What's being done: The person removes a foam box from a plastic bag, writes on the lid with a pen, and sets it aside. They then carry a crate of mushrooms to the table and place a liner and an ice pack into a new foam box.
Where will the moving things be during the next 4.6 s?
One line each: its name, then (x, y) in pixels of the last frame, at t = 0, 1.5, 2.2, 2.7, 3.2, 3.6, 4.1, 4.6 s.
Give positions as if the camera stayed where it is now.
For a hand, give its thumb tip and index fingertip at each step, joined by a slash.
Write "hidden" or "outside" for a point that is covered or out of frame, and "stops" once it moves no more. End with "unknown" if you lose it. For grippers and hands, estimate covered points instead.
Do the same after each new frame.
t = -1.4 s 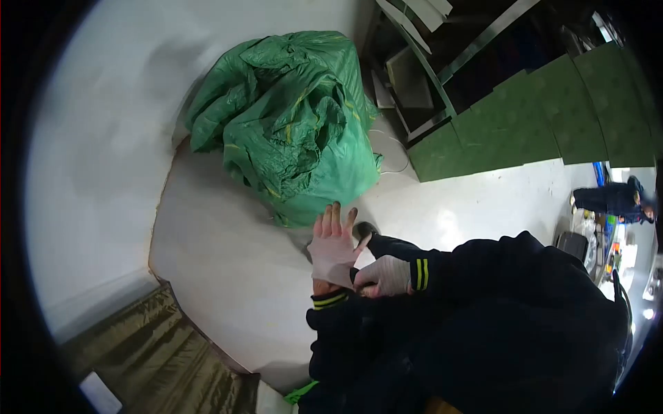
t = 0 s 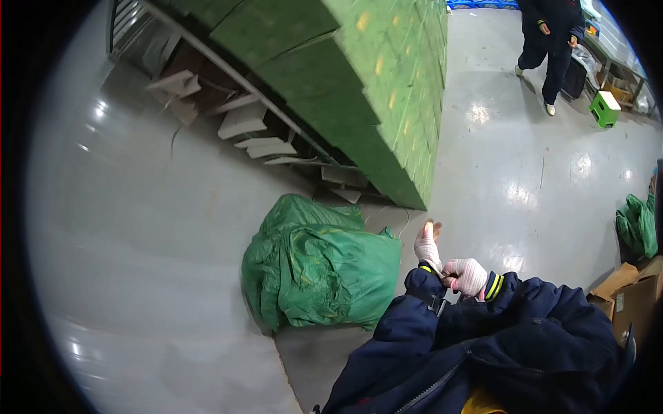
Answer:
left hand: (430, 224)/(431, 221) (460, 56)/(463, 60) (466, 13)/(468, 17) (448, 13)/(450, 15) outside outside outside outside
right hand: (446, 281)/(442, 278) (540, 9)/(539, 8) outside outside outside outside outside outside

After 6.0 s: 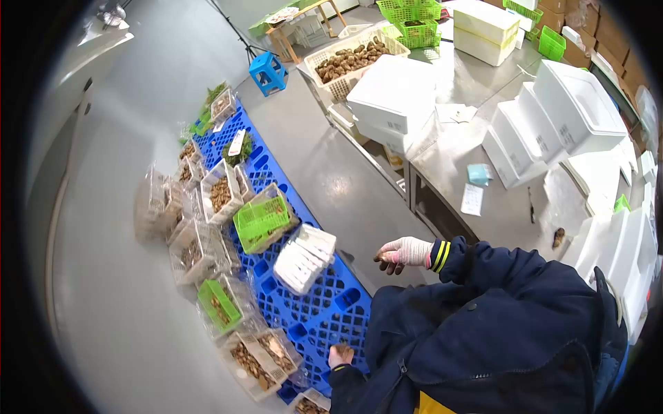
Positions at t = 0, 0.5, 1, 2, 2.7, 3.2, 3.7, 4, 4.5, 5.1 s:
short stack of white foam boxes: (394, 103) (394, 103) (394, 91) (411, 78) stops
tall stack of white foam boxes: (552, 122) (552, 122) (552, 122) (552, 122) (572, 136) (568, 194) (585, 171) (556, 115) (453, 46) (506, 108)
left hand: (332, 344)/(338, 345) (286, 200)/(291, 201) (345, 93)/(354, 100) (397, 113)/(401, 123) (524, 71)/(532, 82) (501, 70)/(507, 79) (509, 90)/(518, 109) (452, 30)/(464, 44) (363, 22)/(376, 29) (325, 73)/(335, 81)
right hand: (383, 257)/(377, 259) (431, 122)/(429, 124) (412, 105)/(425, 101) (544, 201)/(540, 204) (568, 210)/(573, 212) (535, 244)/(544, 245) (552, 202)/(549, 193) (549, 128)/(543, 119) (443, 76)/(439, 76) (346, 89)/(342, 97)

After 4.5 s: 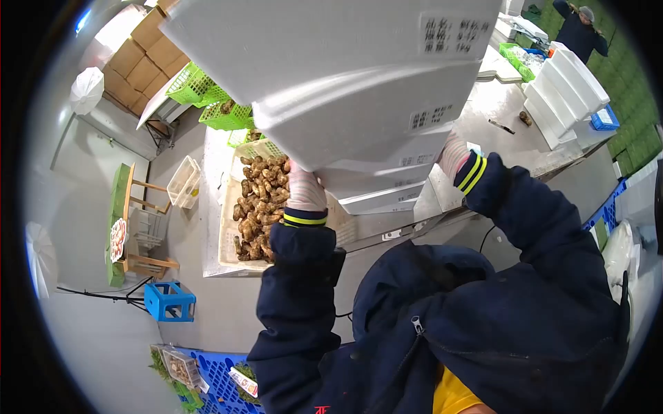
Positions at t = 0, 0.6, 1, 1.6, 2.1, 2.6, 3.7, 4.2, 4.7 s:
tall stack of white foam boxes: (347, 88) (433, 94) stops
left hand: (296, 148)/(308, 143) (294, 255)/(314, 249) (220, 329)/(231, 321) (193, 375)/(194, 369) (187, 378)/(187, 373) (190, 388)/(187, 383) (196, 393)/(194, 390) outside outside
right hand: (430, 124)/(419, 127) (378, 240)/(374, 251) (205, 327)/(211, 331) (146, 338)/(151, 343) (129, 343)/(133, 346) (128, 358)/(132, 360) (155, 410)/(159, 410) outside outside

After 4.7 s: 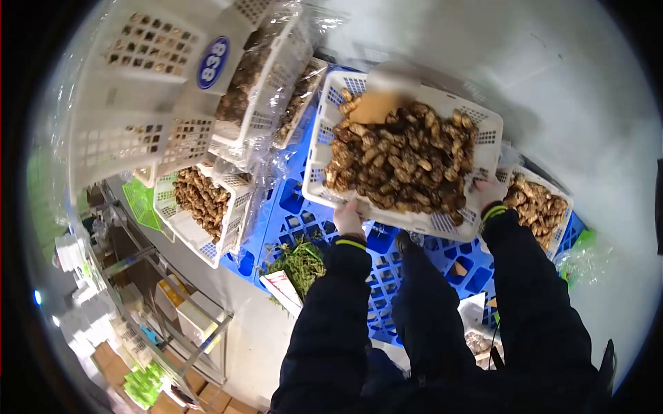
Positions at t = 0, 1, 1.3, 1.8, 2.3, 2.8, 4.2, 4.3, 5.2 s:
white crate of mushrooms with cardboard tag: (402, 153) outside outside outside outside outside outside stops
left hand: (354, 200)/(353, 198) outside outside outside outside outside (95, 385)/(96, 380) (77, 358)/(77, 351) (61, 213)/(63, 210)
right hand: (480, 175)/(477, 170) outside outside outside outside/(192, 410) outside/(190, 413) (63, 325)/(71, 306) (48, 256)/(58, 245) (91, 104)/(96, 101)

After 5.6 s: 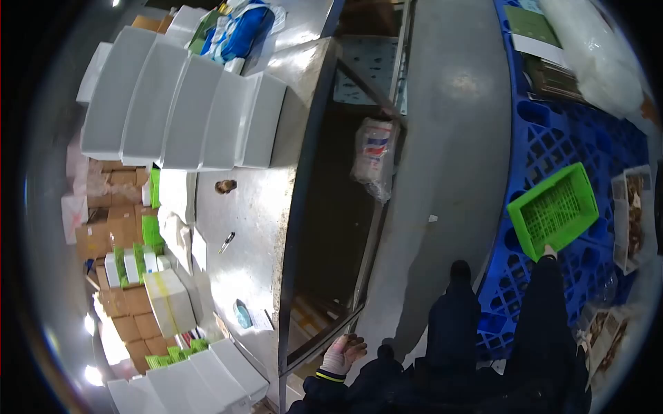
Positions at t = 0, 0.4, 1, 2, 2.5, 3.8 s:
empty green plastic basket: (552, 211) (541, 209) (349, 391) outside outside (217, 411)
left hand: (340, 337)/(353, 337) (324, 366)/(338, 362) outside/(348, 407) outside outside outside
right hand: (543, 239)/(544, 242) (546, 251)/(550, 244) (380, 400)/(369, 386) outside outside (211, 410)/(209, 406)

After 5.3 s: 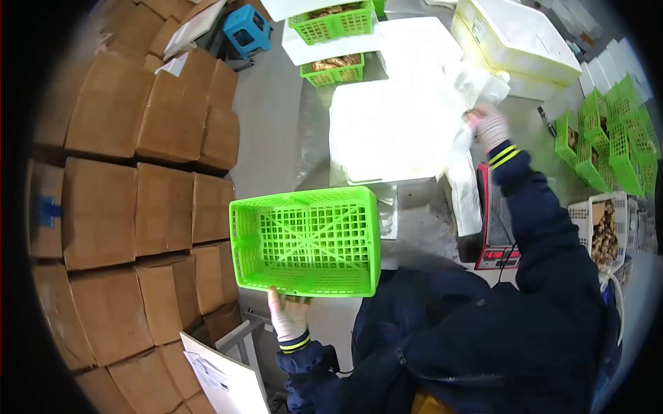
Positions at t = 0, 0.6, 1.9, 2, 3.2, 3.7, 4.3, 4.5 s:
white liner sheet: (399, 129) (460, 76) stops
white ice pack with green print: hidden (374, 127) (359, 113) (359, 111) (374, 106) (375, 112) (376, 52) (335, 91)
open white foam box: (388, 171) (388, 171) (388, 171) (370, 116) (378, 111) (379, 113) (390, 124) (407, 134)
left hand: (269, 291)/(281, 280) (229, 285)/(238, 279) (372, 180)/(365, 165) (381, 177)/(371, 172) (382, 182)/(368, 176) (385, 181)/(367, 173) (381, 152)/(364, 133) (326, 124)/(326, 103)
right hand: (471, 114)/(471, 115) (431, 120)/(426, 102) (363, 135)/(350, 110) (364, 133)/(352, 108) (365, 108)/(369, 91) (364, 111)/(372, 98) (405, 30)/(400, 19) (385, 44)/(374, 51)

